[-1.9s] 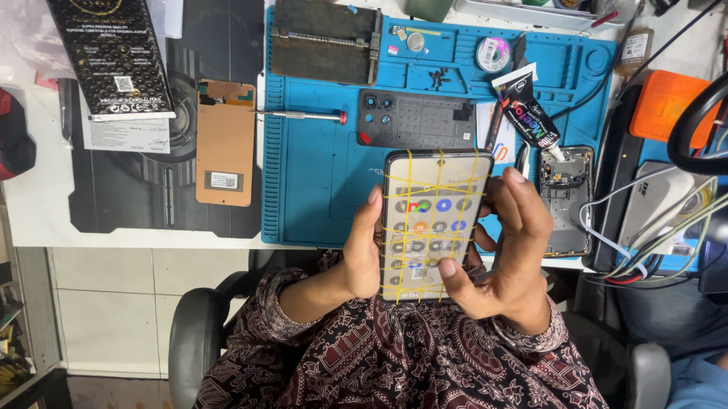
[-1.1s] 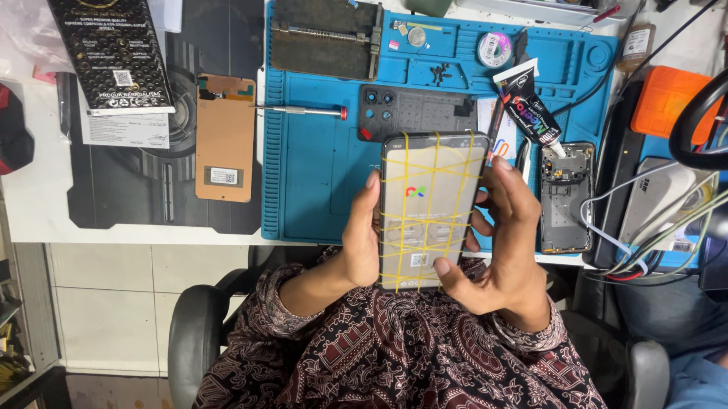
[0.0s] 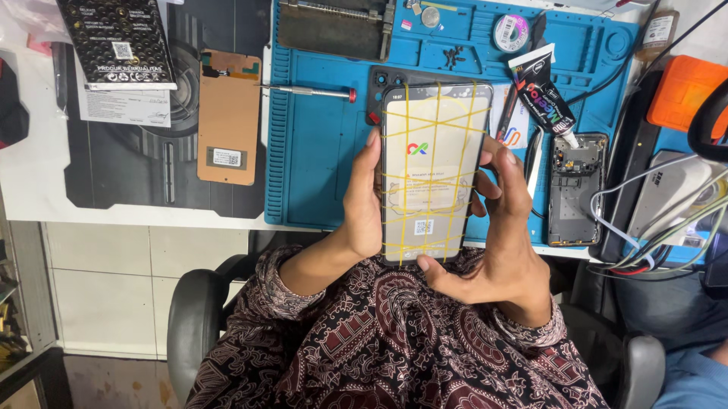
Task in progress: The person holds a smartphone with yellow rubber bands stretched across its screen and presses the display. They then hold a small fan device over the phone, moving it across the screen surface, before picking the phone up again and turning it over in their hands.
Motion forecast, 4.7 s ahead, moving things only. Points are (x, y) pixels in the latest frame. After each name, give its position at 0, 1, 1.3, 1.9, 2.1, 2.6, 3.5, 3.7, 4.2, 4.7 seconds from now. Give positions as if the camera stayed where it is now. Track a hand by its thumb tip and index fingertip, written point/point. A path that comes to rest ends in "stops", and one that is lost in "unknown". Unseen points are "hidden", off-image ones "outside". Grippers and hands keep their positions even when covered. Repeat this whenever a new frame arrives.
smartphone wrapped in yellow rubber bands: (431, 172) (431, 174) (433, 173) (433, 174) (432, 174) (434, 176) (428, 151) stops
left hand: (370, 129)/(469, 138) (371, 129)/(470, 148) (372, 131)/(473, 138) (369, 132)/(472, 144) (371, 131)/(470, 141) (374, 132)/(476, 148) (374, 110)/(463, 116) (374, 108)/(459, 117) (379, 109)/(463, 118) (373, 113)/(454, 115)
right hand: (425, 261)/(510, 158) (558, 241)/(532, 237) (491, 231)/(533, 197) (454, 223)/(533, 155) (485, 214)/(517, 173) (579, 217)/(553, 212) (436, 226)/(442, 175) (433, 238)/(439, 178) (440, 219)/(453, 169) (442, 227)/(446, 171)

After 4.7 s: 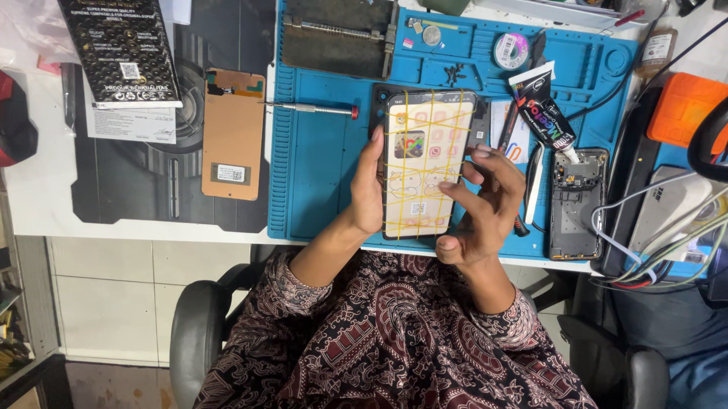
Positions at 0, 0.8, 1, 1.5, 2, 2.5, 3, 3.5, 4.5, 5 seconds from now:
right hand: (444, 241)/(448, 184) (439, 250)/(439, 186) (446, 247)/(441, 181) (454, 247)/(449, 184) (460, 243)/(461, 177) (467, 226)/(468, 159) (462, 217)/(463, 154) (463, 223)/(464, 158) (470, 221)/(468, 155) (444, 242)/(448, 183)

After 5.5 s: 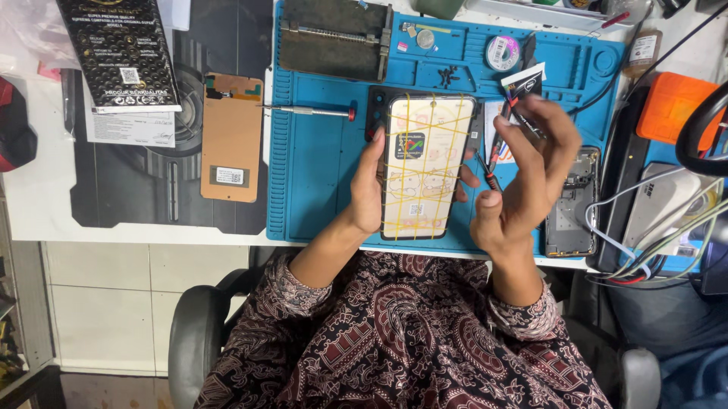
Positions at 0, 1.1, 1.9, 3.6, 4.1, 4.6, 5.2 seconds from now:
smartphone wrapped in yellow rubber bands: (423, 167) (416, 168) (372, 146) (444, 226) (406, 193) (406, 118) (364, 139)
left hand: (376, 128)/(455, 130) (367, 123)/(452, 128) (323, 112)/(410, 119) (414, 178)/(486, 209) (356, 154)/(447, 165) (350, 70)/(460, 87) (322, 109)/(412, 110)
right hand: (489, 189)/(500, 123) (483, 205)/(487, 146) (452, 213)/(461, 210) unknown

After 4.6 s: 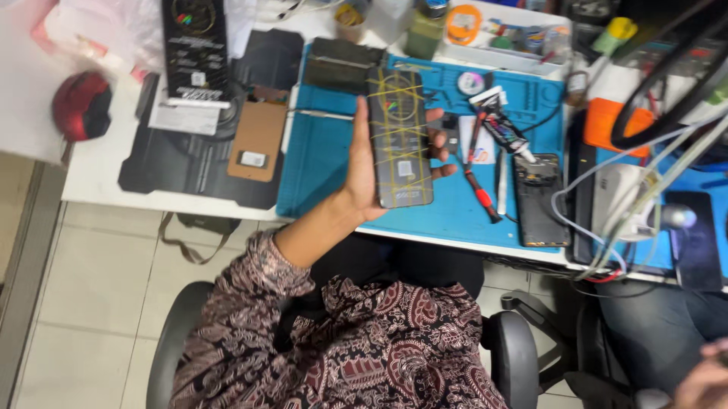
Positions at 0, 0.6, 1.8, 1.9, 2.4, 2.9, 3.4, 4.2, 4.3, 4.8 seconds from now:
smartphone wrapped in yellow rubber bands: (399, 136) (365, 152) (411, 138) (410, 145) (403, 151) (406, 153) (409, 153) (410, 155) (406, 153) (412, 158)
small green and black fan device: hidden (466, 178) (486, 112) (493, 110) (424, 191) (436, 134) (399, 216) (416, 154) (441, 106) (416, 166)
left hand: (356, 97)/(441, 113) (333, 125)/(405, 131) (380, 108)/(450, 128) (385, 112)/(451, 134) (382, 121)/(436, 143) (384, 126)/(438, 142) (389, 123)/(443, 143) (389, 128)/(441, 145) (389, 125)/(443, 146) (391, 129)/(442, 154)

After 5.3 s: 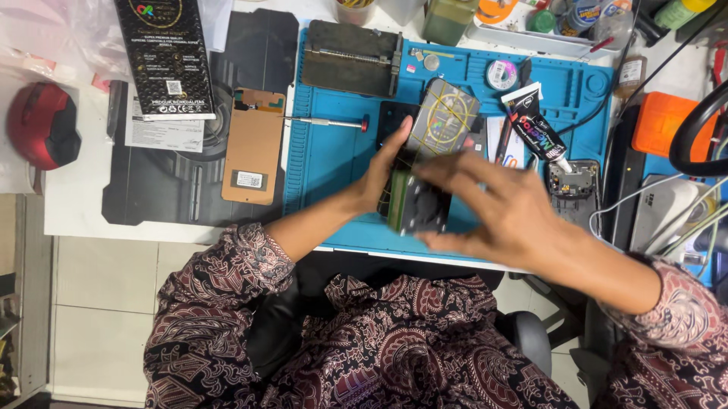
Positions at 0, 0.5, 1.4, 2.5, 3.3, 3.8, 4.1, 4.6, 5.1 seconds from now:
smartphone wrapped in yellow rubber bands: (428, 149) (421, 155) (417, 174) (413, 155) (414, 154) (416, 175) (415, 156) (421, 174) (418, 175)
small green and black fan device: (417, 203) (499, 121) (457, 152) (417, 237) (414, 250) (448, 171) (428, 247) (433, 196) (479, 141)
left hand: (404, 118)/(453, 139) (398, 112)/(458, 131) (406, 136)/(449, 158) (385, 120)/(446, 128) (387, 118)/(449, 127) (404, 142)/(446, 159) (388, 122)/(447, 133) (400, 141)/(447, 162) (401, 141)/(450, 160)
right hand: (424, 230)/(433, 164) (485, 157)/(523, 91) (446, 193)/(476, 126) (424, 268)/(422, 206) (429, 278)/(415, 218) (448, 211)/(463, 142) (445, 269)/(422, 214) (443, 233)/(445, 166) (475, 182)/(489, 115)

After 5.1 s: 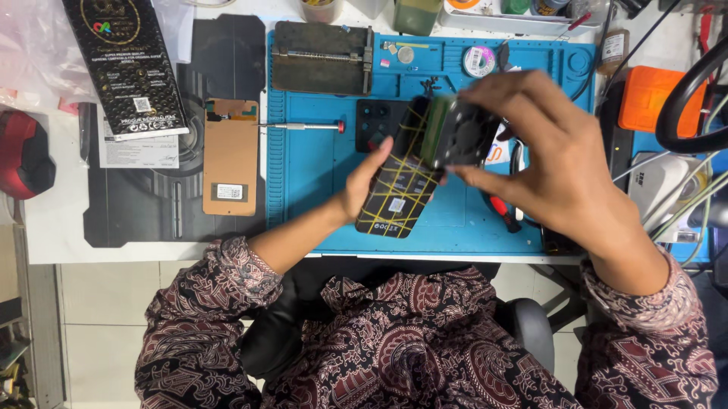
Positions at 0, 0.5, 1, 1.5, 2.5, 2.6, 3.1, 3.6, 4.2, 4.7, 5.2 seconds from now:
smartphone wrapped in yellow rubber bands: (406, 169) (401, 153) (407, 172) (402, 155) (410, 180) (412, 172) (407, 170) (401, 156) (401, 164) (405, 181) (400, 162)
small green and black fan device: (460, 133) (399, 253) (432, 152) (439, 178) (473, 126) (430, 182) (487, 127) (425, 226) (383, 266) (433, 173) (448, 143)
left hand: (386, 136)/(438, 151) (371, 117)/(434, 122) (389, 139)/(434, 151) (372, 124)/(432, 133) (395, 150)/(440, 161) (391, 143)/(436, 152) (388, 142)/(436, 155) (370, 125)/(432, 130) (372, 133)/(430, 135) (388, 153)/(426, 167) (376, 126)/(431, 148)
right hand: (459, 175)/(467, 105) (422, 279)/(394, 226) (434, 193)/(446, 120) (438, 217)/(444, 156) (457, 166)/(496, 99) (432, 213)/(445, 153) (475, 175)/(499, 109) (437, 253)/(419, 197) (397, 290)/(371, 238) (427, 211)/(445, 147) (434, 181)/(462, 115)

